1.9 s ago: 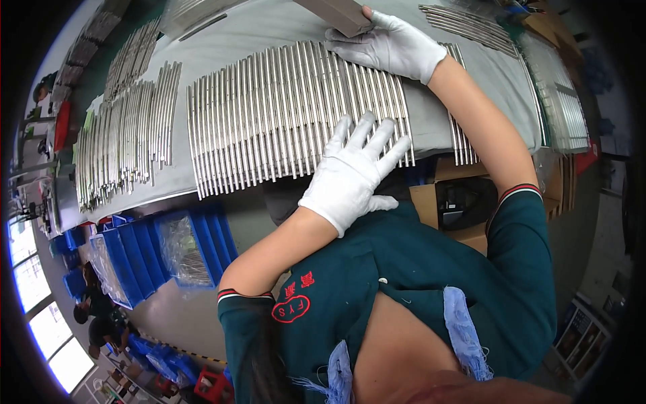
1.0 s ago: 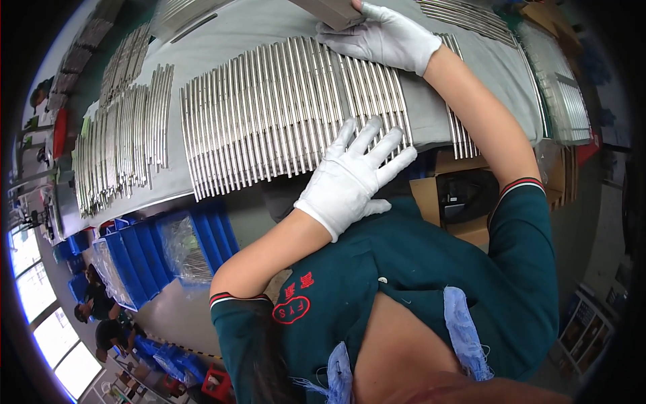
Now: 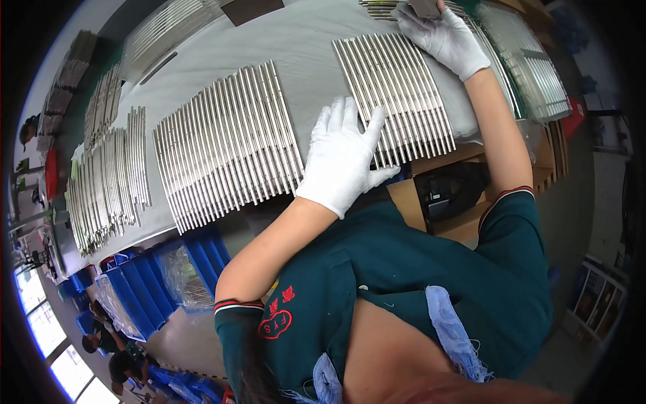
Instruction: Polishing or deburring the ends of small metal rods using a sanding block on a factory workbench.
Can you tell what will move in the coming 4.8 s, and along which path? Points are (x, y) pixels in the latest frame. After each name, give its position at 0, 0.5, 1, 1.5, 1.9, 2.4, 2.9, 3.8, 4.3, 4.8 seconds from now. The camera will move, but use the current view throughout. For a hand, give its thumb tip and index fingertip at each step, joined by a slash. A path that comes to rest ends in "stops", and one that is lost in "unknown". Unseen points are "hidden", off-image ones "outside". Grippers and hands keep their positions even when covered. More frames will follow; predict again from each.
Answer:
brown sanding block: (424, 7) outside (228, 46) (268, 34) (244, 47) (286, 19) (271, 29) (179, 76) (225, 52) (194, 71)
row of shiny metal rods: (283, 126) (263, 135) (241, 144) (254, 140) (246, 143) (327, 110) (352, 111) (223, 150) (270, 128) (249, 144)
left hand: (392, 168)/(378, 105) (339, 193)/(312, 120) (342, 203)/(326, 135) (359, 212)/(367, 153) (339, 215)/(339, 157) (355, 182)/(318, 122) (362, 178)/(347, 124) (297, 214)/(263, 153) (333, 212)/(323, 154) (303, 218)/(288, 162)
right hand: (440, 3)/(412, 1) outside (257, 30)/(236, 46) (287, 18)/(262, 34) (258, 31)/(236, 46) outside/(275, 5) (291, 12)/(275, 16) (199, 57)/(190, 82) (245, 37)/(236, 58) (218, 52)/(202, 65)

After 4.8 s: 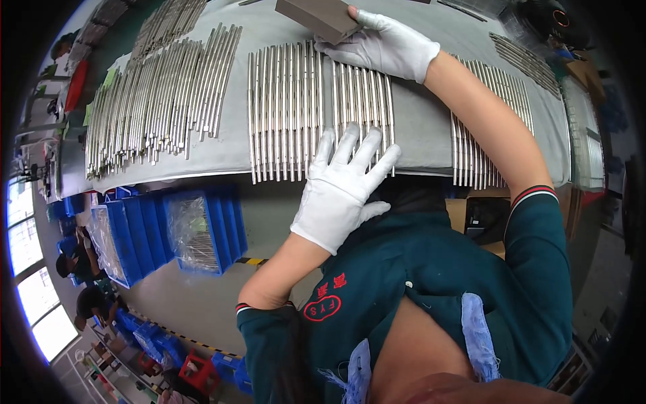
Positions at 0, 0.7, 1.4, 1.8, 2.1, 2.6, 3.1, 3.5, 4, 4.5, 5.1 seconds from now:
brown sanding block: (317, 16) (357, 8) (385, 11) (342, 1) (251, 29) (311, 17) (281, 26) (332, 5) (316, 14) (342, 12) (250, 31)
row of shiny metal rods: (358, 113) (405, 109) (431, 117) (289, 105) (291, 114) (339, 104) (314, 110) (343, 103) (388, 107) (397, 111) (368, 122)
left hand: (384, 206)/(398, 147) (412, 186)/(391, 111) (419, 190)/(416, 122) (342, 190)/(311, 125) (348, 194)/(316, 128) (386, 216)/(387, 152) (357, 210)/(345, 148) (375, 200)/(353, 131) (391, 190)/(365, 113) (381, 198)/(352, 116) (343, 201)/(308, 132)
right hand: (355, 10)/(325, 14) outside (417, 6)/(390, 3) outside (282, 11)/(256, 24) outside/(306, 12) (302, 4)/(273, 18) outside outside outside (280, 7)/(252, 32)

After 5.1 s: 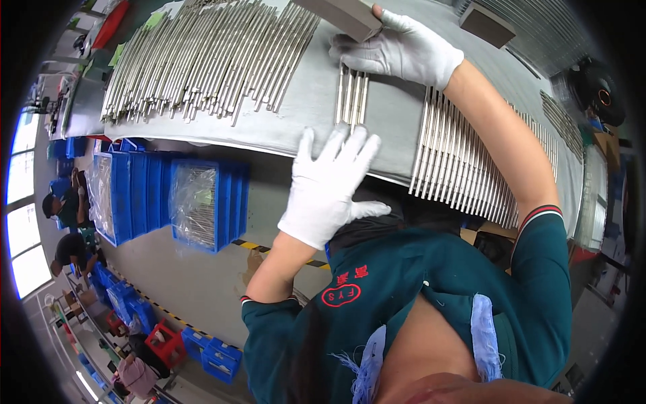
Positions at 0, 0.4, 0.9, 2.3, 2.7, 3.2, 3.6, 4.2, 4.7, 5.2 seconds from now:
brown sanding block: (341, 15) (311, 22) (377, 10) (585, 141) (585, 155) (582, 160) (578, 161) (575, 161) stops
row of shiny metal rods: (429, 141) (435, 143) (435, 132) (478, 151) (481, 149) (485, 151) (481, 148) stops
left hand: (383, 209)/(371, 134) (363, 205)/(345, 136) (390, 200)/(368, 119) (401, 186)/(395, 112) (402, 191)/(395, 117) (486, 225)/(510, 178) (491, 217)/(511, 179) (442, 160)/(438, 99) (419, 151)/(419, 102) (446, 161)/(448, 112)
right hand: (380, 5)/(341, 17) (343, 11)/(311, 27) outside (587, 162)/(580, 146) (587, 174)/(581, 156) (579, 174)/(578, 166) (577, 177)/(573, 167) (574, 177)/(568, 169) stops

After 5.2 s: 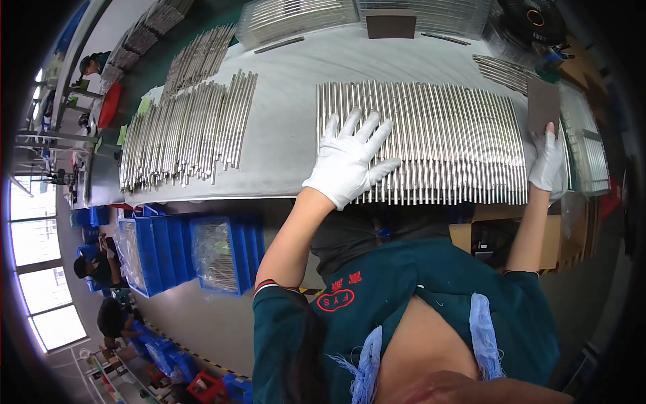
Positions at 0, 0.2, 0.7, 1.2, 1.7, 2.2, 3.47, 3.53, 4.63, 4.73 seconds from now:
brown sanding block: (543, 106) (544, 106) (544, 106) (547, 110) (552, 112) (561, 123) (537, 116) stops
row of shiny metal rods: (424, 142) (422, 142) (414, 142) (408, 140) (403, 140) (421, 144) (403, 141) (400, 141) (404, 147) (402, 148)
left hand: (394, 165)/(384, 120) (371, 162)/(360, 119) (425, 182)/(415, 120) (422, 190)/(421, 135) (495, 207)/(507, 152) (469, 203)/(480, 145) (382, 219)/(366, 156) (355, 203)/(329, 145) (253, 116)/(258, 102) (231, 121)/(256, 102)
right hand: (548, 124)/(545, 122) (549, 123)/(544, 121) (548, 123)/(543, 119) (549, 126)/(545, 121) (554, 128)/(548, 122) (562, 142)/(553, 127) (544, 112)/(558, 102) (550, 106)/(567, 91) (470, 141)/(462, 92) (477, 125)/(471, 77)

